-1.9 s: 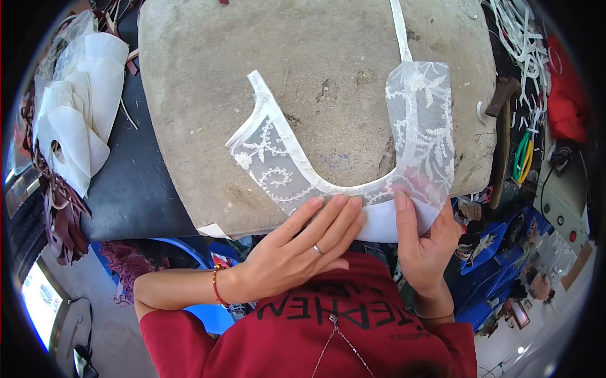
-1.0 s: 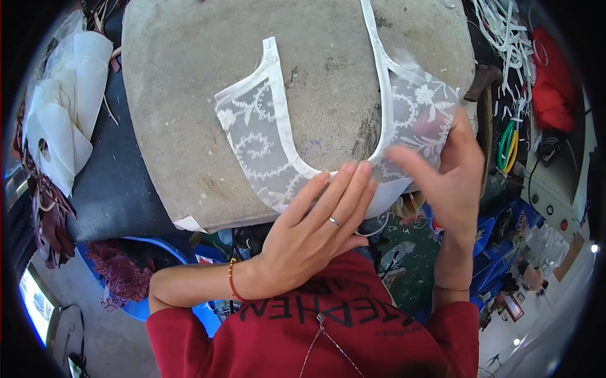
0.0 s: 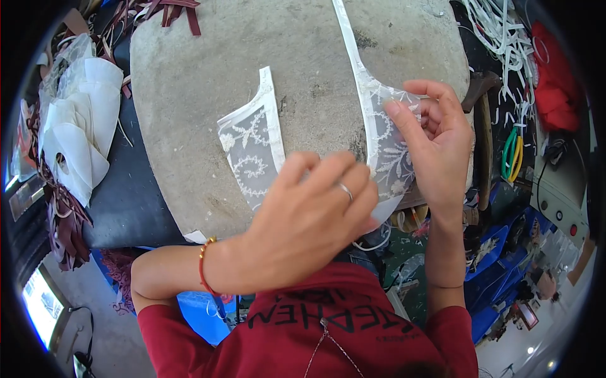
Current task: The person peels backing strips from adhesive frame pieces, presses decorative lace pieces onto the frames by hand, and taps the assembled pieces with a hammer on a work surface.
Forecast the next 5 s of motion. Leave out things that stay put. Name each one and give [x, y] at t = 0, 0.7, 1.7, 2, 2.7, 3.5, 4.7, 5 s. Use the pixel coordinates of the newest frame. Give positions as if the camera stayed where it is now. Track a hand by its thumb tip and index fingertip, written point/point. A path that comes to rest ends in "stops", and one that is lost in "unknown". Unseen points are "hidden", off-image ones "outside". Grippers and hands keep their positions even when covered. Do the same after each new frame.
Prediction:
white lace shoe upper with white trim: [386, 175] [355, 206] [338, 224] [339, 224] [344, 222] [309, 212] [390, 292] [542, 53]
left hand: [353, 226]/[365, 185] [351, 77]/[342, 79] [357, 54]/[375, 93] [364, 57]/[374, 93] [347, 117]/[350, 92] [293, 130]/[327, 90] [287, 300]/[334, 258] unknown
right hand: [392, 104]/[406, 88] [411, 116]/[427, 105] [390, 137]/[393, 122] [380, 126]/[387, 120] [397, 125]/[420, 124] [357, 163]/[346, 125] [450, 243]/[460, 222] [577, 116]/[567, 96]

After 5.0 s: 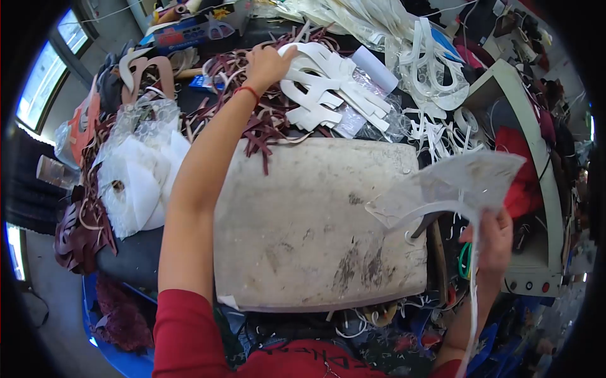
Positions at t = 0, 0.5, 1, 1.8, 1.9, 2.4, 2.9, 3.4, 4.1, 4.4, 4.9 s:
white lace shoe upper with white trim: [459, 184] [499, 210] [516, 224] [486, 205] [470, 204] [440, 172] [312, 174] [296, 175] [310, 173] [314, 177] [316, 178]
white U-shaped template: [311, 55] [414, 116] [323, 219] [308, 206] [299, 211] [322, 191] [327, 193] stops
left hand: [293, 51]/[273, 50] [473, 68]/[443, 54] [304, 213]/[293, 184] [279, 289]/[293, 229] [284, 280]/[286, 212] [333, 242]/[335, 204] [262, 205]/[261, 181] [261, 211]/[260, 194] [275, 210]/[307, 186] [286, 211]/[326, 189] [324, 224]/[333, 200]
right hand: [485, 211]/[480, 202] [515, 243]/[515, 232] [534, 261]/[534, 253] [524, 223]/[518, 218] [503, 214]/[497, 205] [476, 177]/[464, 174] [353, 165]/[344, 164] [323, 180]/[329, 161] [326, 177]/[342, 152] [347, 209]/[370, 179] [360, 243]/[369, 229]

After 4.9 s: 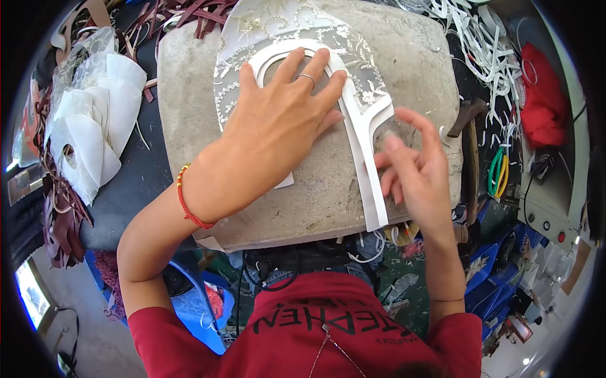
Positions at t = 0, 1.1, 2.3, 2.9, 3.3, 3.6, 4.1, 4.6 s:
white lace shoe upper with white trim: [308, 43] [267, 58] [214, 80] [214, 71] [229, 58] [262, 54] [275, 54] [225, 57]
hammer with wooden handle: [470, 142] [470, 142] [470, 142] [470, 142] [470, 142] [469, 120] [520, 129] [420, 41]
left hand: [328, 112]/[339, 74] [232, 137]/[227, 117] [233, 153]/[220, 166] [247, 177]/[254, 142] [248, 174]/[252, 140] [235, 176]/[256, 147] [237, 181]/[258, 147] [234, 184]/[258, 151]
right hand: [387, 141]/[395, 119] [364, 167]/[365, 152] [274, 180]/[267, 158] [299, 170]/[280, 146] [281, 89]/[260, 72] [468, 135]/[474, 123] [521, 138]/[502, 131] [403, 52]/[404, 54]

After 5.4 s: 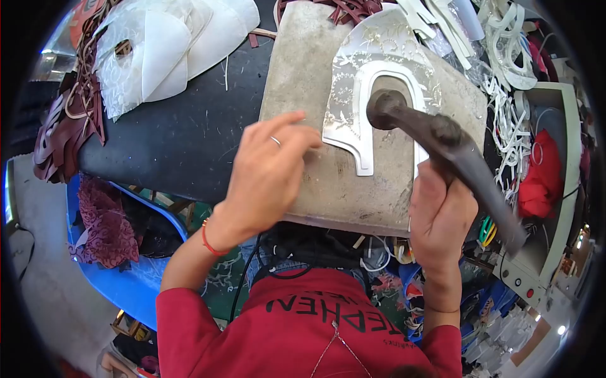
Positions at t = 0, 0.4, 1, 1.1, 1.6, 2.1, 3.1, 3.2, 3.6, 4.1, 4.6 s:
white lace shoe upper with white trim: [383, 64] [404, 72] [428, 82] [441, 84] [491, 156] hidden hidden hidden hidden hidden hidden
white U-shaped template: [410, 90] [410, 90] [410, 90] [410, 90] [410, 90] [410, 104] outside outside outside stops
hammer with wooden handle: [445, 146] [406, 181] [464, 165] [487, 193] [481, 205] [476, 215] stops
thin white adhesive frame piece: hidden hidden hidden hidden hidden hidden hidden [560, 128] [476, 187] [463, 197] [431, 202]
left hand: [287, 153]/[314, 141] [371, 76]/[359, 22] [374, 72]/[374, 39] [388, 69]/[391, 50] [437, 57]/[448, 56] [416, 183]/[436, 128] outside outside [314, 144]/[315, 117] [397, 178]/[417, 155] [381, 234]/[408, 205]
right hand: [406, 163]/[413, 148] [398, 197]/[405, 183] [465, 176]/[462, 174] [482, 198]/[481, 197] [489, 170]/[500, 149] unknown

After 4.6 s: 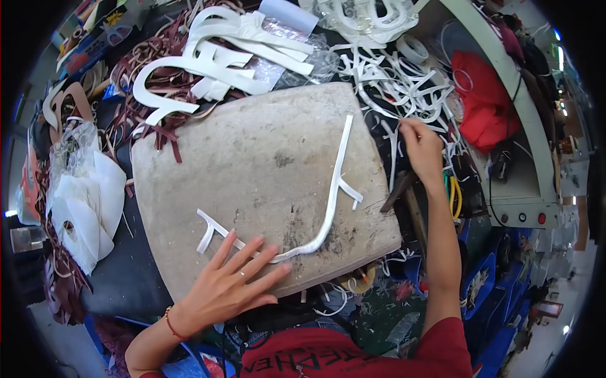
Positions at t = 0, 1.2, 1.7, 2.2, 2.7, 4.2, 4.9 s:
thin white adhesive frame piece: [308, 249] [253, 250] [280, 252] [279, 263] [296, 261] [277, 265] [274, 253]
left hand: [273, 299]/[283, 265] [186, 257]/[187, 253] [190, 267]/[192, 264] [153, 265]/[151, 250] [312, 190]/[310, 185] [195, 206]/[200, 190] [174, 254]/[171, 243]
right hand: [406, 127]/[404, 122] [198, 250]/[185, 247] [209, 241]/[198, 235] [297, 181]/[295, 165] [337, 202]/[342, 196] [386, 310]/[366, 291] [184, 252]/[177, 243]

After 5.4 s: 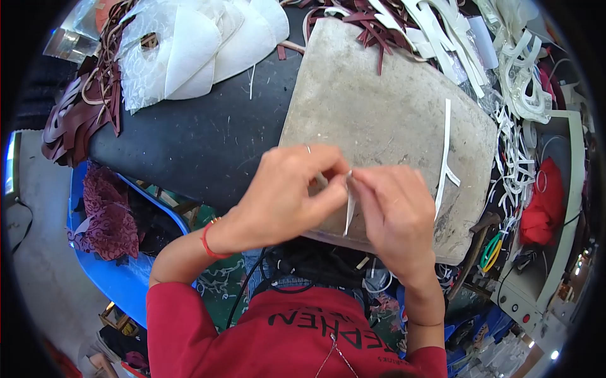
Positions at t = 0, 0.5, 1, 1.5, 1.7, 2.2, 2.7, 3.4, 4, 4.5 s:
thin white adhesive frame piece: [437, 208] [426, 221] [434, 212] [412, 217] [414, 218] [420, 231] [409, 234] stops
white lace piece: [172, 43] [172, 43] [172, 43] [172, 43] [172, 43] [172, 43] [172, 43] [149, 40] [170, 22] [426, 245]
white backing paper strip: [350, 180] [395, 192] [423, 238] [507, 112] [534, 125] [464, 326] hidden hidden hidden hidden
left hand: [336, 180]/[339, 175] [329, 157]/[335, 148] [401, 225]/[419, 216] [391, 235]/[401, 224] [388, 235]/[404, 222] [397, 246]/[425, 230] [279, 121]/[291, 103] [79, 66]/[99, 42] [185, 100]/[199, 51] [352, 140]/[357, 104]
right hand: [360, 186]/[362, 174] [472, 212]/[469, 202] [414, 234]/[426, 215] [512, 102]/[512, 101] [547, 111]/[546, 113] [492, 317]/[491, 307] [457, 247]/[465, 235] [407, 215]/[411, 195] [389, 158]/[333, 110] [446, 245]/[449, 217]

